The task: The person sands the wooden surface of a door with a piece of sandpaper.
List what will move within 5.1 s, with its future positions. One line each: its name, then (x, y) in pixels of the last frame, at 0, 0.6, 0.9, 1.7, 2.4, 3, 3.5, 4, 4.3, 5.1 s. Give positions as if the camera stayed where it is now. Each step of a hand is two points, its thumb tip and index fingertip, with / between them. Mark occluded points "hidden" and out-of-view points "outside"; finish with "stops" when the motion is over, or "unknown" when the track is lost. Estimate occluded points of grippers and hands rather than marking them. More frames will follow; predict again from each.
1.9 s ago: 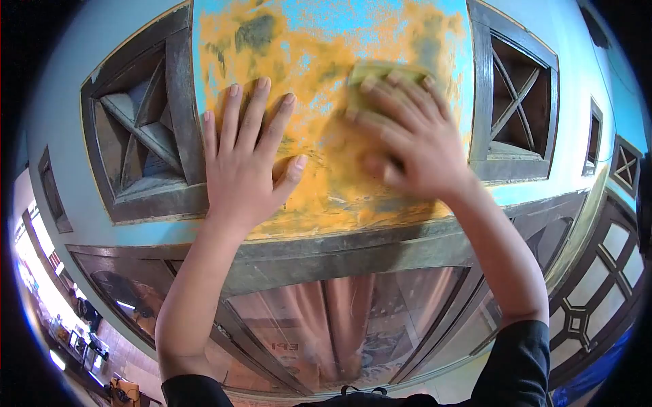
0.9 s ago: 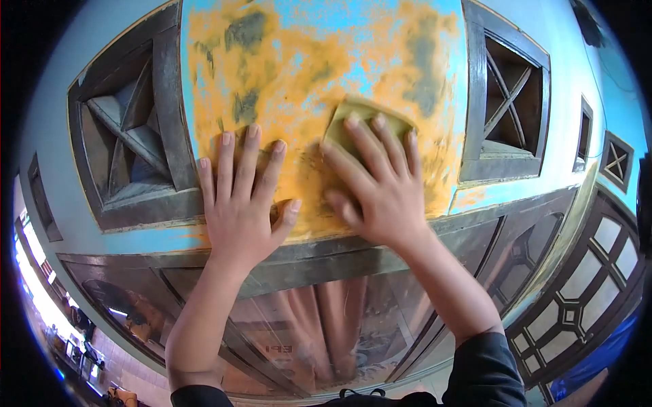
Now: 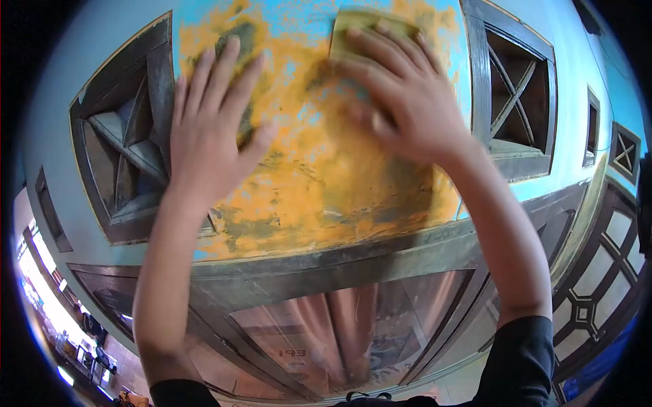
yellow-green sandpaper sheet: (375, 43) (372, 5) (346, 25) (345, 13) (295, 6) outside (333, 63) (277, 10) (345, 37) (349, 132)
left hand: (266, 119)/(258, 55) (260, 64)/(259, 12) (313, 62)/outside (369, 61)/(371, 11) (330, 39)/outside (318, 53)/outside (361, 142)/(360, 60) (339, 53)/outside (378, 104)/(371, 26) (384, 210)/(383, 131)
right hand: (358, 105)/(336, 62) (357, 40)/(349, 2) (375, 71)/(359, 58) (404, 49)/(384, 24) (404, 47)/(404, 5) (406, 49)/(406, 11) (409, 52)/(408, 11) (411, 72)/(409, 25) (416, 82)/(411, 41) (420, 166)/(418, 128)

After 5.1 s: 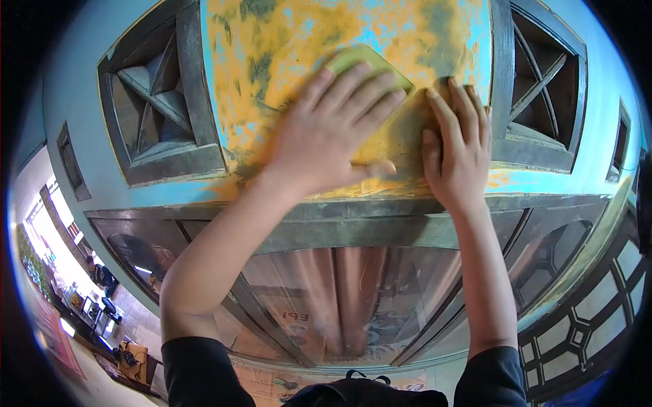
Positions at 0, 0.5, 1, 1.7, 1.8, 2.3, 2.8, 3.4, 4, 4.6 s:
yellow-green sandpaper sheet: (362, 86) (297, 131) (265, 134) (292, 161) (321, 183) (237, 179) (199, 189) (189, 198) (162, 198) (166, 196)
left hand: (391, 167)/(396, 89) (353, 199)/(329, 132) (335, 192)/(301, 130) (355, 218)/(323, 158) (361, 234)/(335, 177) (300, 215)/(253, 173) (252, 210)/(209, 179) (234, 219)/(204, 191) (193, 214)/(174, 192) (204, 216)/(181, 189)
right hand: (433, 129)/(432, 91) (394, 173)/(407, 136) (378, 195)/(397, 165) unknown

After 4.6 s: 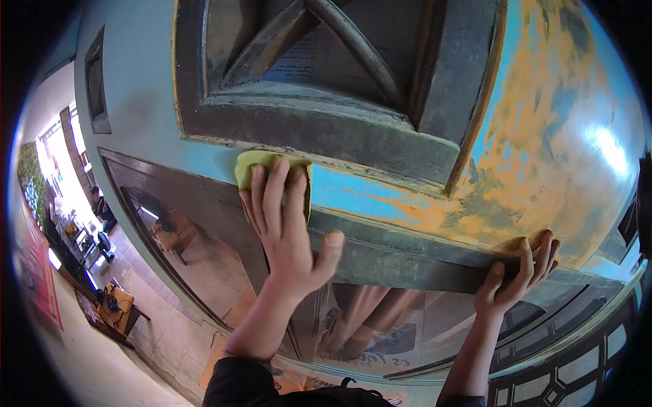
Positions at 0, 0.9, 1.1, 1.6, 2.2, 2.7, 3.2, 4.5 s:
yellow-green sandpaper sheet: (274, 179) (274, 176) (286, 181) (323, 197) (300, 184) (330, 199) (320, 194) (313, 192)
left hand: (353, 237)/(309, 176) (361, 236)/(306, 172) (367, 241)/(316, 178) (381, 256)/(343, 194) (368, 241)/(329, 180) (391, 262)/(362, 201) (385, 258)/(348, 195) (389, 262)/(356, 196)
right hand: (503, 262)/(523, 239) (503, 261)/(522, 238) (502, 261)/(522, 238) (502, 262)/(523, 238) (502, 261)/(525, 237) (502, 261)/(522, 238) (503, 262)/(522, 239) (463, 262)/(481, 234)

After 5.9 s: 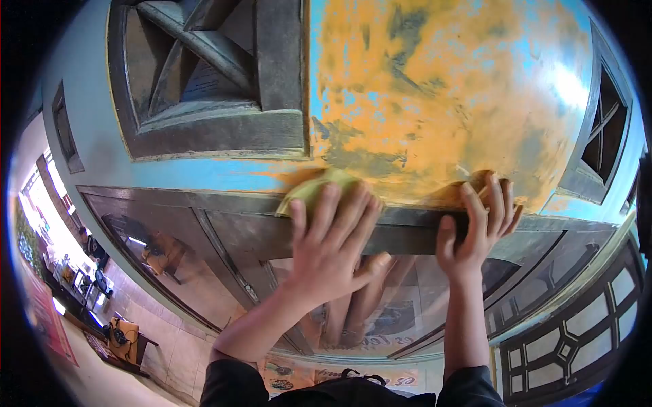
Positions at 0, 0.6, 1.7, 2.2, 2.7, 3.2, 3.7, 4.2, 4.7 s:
yellow-green sandpaper sheet: (326, 195) (397, 183) (518, 155) (504, 186) (456, 198) (440, 209) (498, 207) (495, 212) (521, 216)
left hand: (383, 255)/(368, 196) (420, 241)/(442, 198) (406, 179)/(407, 128) (373, 222)/(372, 180) (360, 232)/(352, 192) (360, 237)/(355, 198) (360, 243)/(347, 197) (361, 236)/(340, 190) (375, 226)/(347, 181)
right hand: (447, 214)/(457, 186) (464, 221)/(475, 196) (466, 199)/(485, 156) (449, 218)/(470, 183) (406, 233)/(420, 199) (384, 247)/(402, 209) (437, 227)/(465, 198) (459, 234)/(481, 206) (482, 237)/(501, 209)

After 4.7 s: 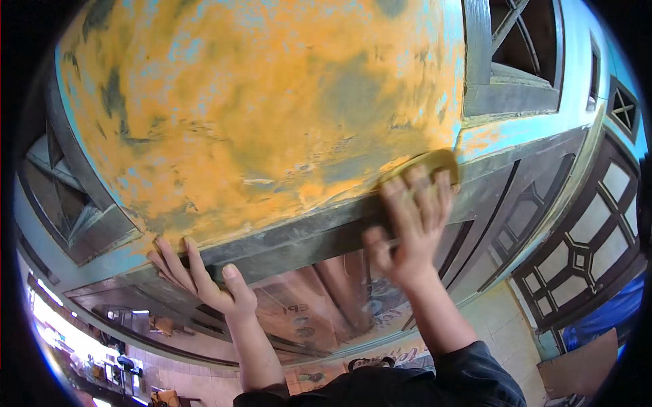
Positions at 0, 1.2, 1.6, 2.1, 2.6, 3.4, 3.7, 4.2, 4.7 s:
yellow-green sandpaper sheet: (421, 178) (499, 150) (418, 171) (355, 131) (305, 188) (259, 194) (263, 194) (225, 170) (167, 114)
left hand: (224, 265)/(184, 234) (353, 236)/(322, 196) (298, 250)/(269, 215) (228, 253)/(195, 221) (228, 259)/(208, 226) (226, 264)/(211, 230) (230, 263)/(213, 230) (230, 264)/(209, 230) (182, 257)/(163, 224)
right hand: (371, 225)/(381, 183) (458, 185)/(475, 148) (378, 231)/(377, 190) (306, 222)/(298, 178) (288, 255)/(263, 220) (263, 263)/(236, 235) (268, 264)/(243, 233) (231, 258)/(209, 211) (188, 208)/(152, 182)

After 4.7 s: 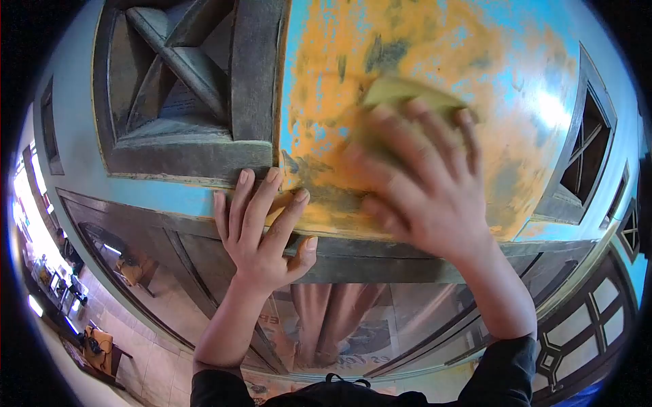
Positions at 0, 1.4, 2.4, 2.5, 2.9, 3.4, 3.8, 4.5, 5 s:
yellow-green sandpaper sheet: (416, 117) outside (544, 32) (504, 58) (573, 28) (554, 36) (592, 64) (548, 42) (548, 92)
left hand: (310, 235)/(295, 193) (348, 238)/(366, 188) (420, 93)/(448, 23) (434, 63)/outside outside outside outside outside (448, 17)/outside
right hand: (371, 196)/(357, 154) (325, 57)/(288, 16) (509, 73)/(509, 30) (497, 113)/(487, 57) (545, 32)/(549, 1) (540, 67)/(542, 24) (563, 63)/(574, 39) (526, 70)/(532, 17) (510, 146)/(514, 87)

